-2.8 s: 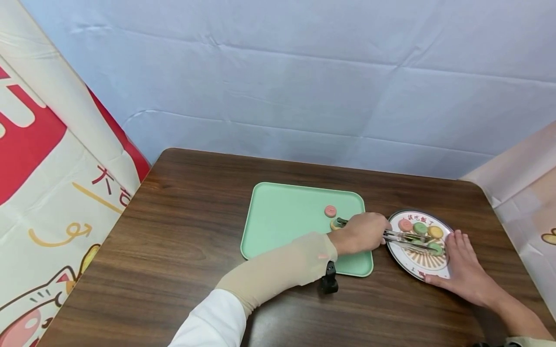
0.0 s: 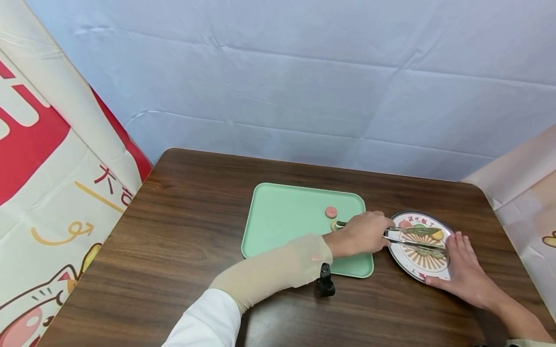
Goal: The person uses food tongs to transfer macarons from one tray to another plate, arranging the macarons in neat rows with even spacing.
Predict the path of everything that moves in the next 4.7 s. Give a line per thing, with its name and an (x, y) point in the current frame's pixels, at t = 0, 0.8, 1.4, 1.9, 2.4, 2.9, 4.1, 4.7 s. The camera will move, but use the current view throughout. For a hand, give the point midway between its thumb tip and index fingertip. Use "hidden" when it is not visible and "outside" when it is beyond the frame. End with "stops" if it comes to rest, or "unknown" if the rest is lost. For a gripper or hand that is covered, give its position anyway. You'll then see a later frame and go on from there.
metal food tongs: (394, 234) (385, 231) (375, 229) (364, 223) (354, 217) (344, 215) (320, 210) (306, 206)
left hand: (399, 237) (390, 232) (380, 230) (370, 224) (360, 219) (351, 217) (327, 210) (314, 207)

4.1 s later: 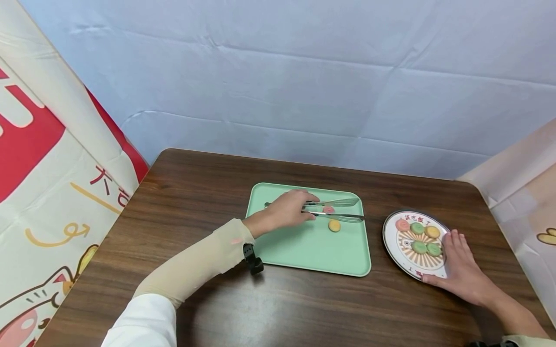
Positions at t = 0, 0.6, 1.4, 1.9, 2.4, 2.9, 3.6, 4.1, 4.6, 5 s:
metal food tongs: (317, 209) (304, 206) (298, 206) (299, 208) (300, 207) (301, 207) (301, 204) (308, 205) (317, 206) (327, 207)
pink macaron: (328, 209) (328, 209) (328, 209) (329, 210) (330, 210) (331, 210) (333, 207) (340, 207) (350, 208) (361, 211)
left hand: (325, 210) (311, 207) (306, 208) (307, 209) (308, 209) (309, 208) (309, 206) (315, 207) (324, 208) (334, 210)

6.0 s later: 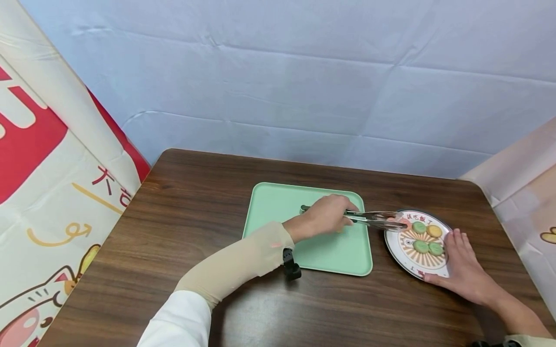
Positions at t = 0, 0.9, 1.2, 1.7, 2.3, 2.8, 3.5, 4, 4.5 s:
metal food tongs: (358, 217) (372, 230) (376, 232) (377, 233) (379, 233) (379, 233) (377, 233) (377, 231) (371, 226)
pink macaron: (393, 222) (404, 235) (407, 238) stops
left hand: (362, 218) (377, 231) (378, 233) (380, 234) (381, 235) (381, 234) (382, 233) (383, 232) (379, 226)

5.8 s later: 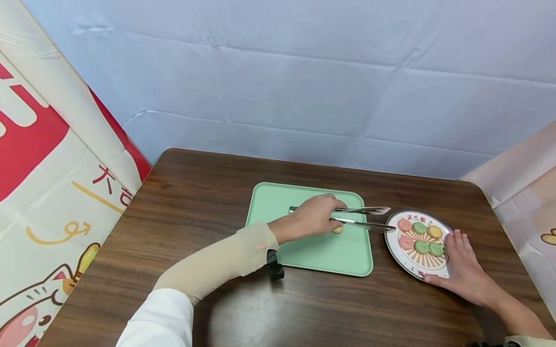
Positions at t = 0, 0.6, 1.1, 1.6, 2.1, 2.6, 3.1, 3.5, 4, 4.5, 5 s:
metal food tongs: (344, 215) (331, 215) (319, 214) (306, 213) (299, 214) (298, 218) (304, 220) stops
left hand: (351, 217) (337, 216) (327, 216) (314, 215) (307, 215) (306, 219) (311, 221) stops

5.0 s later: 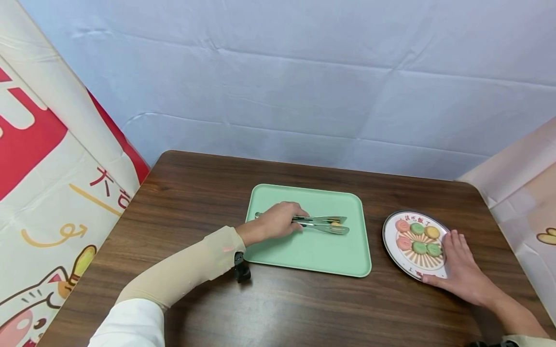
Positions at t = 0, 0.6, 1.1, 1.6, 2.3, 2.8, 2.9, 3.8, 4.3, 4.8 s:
metal food tongs: (306, 222) (307, 221) (307, 221) (314, 220) (334, 221) (352, 225) (354, 226) (374, 241) (378, 244) (378, 244)
yellow macaron: (335, 225) (336, 223) (337, 223) (344, 222) (367, 225) (384, 230) (387, 231) (408, 250) stops
left hand: (313, 222) (314, 221) (315, 221) (321, 220) (342, 222) (357, 227) (359, 227) (379, 243) stops

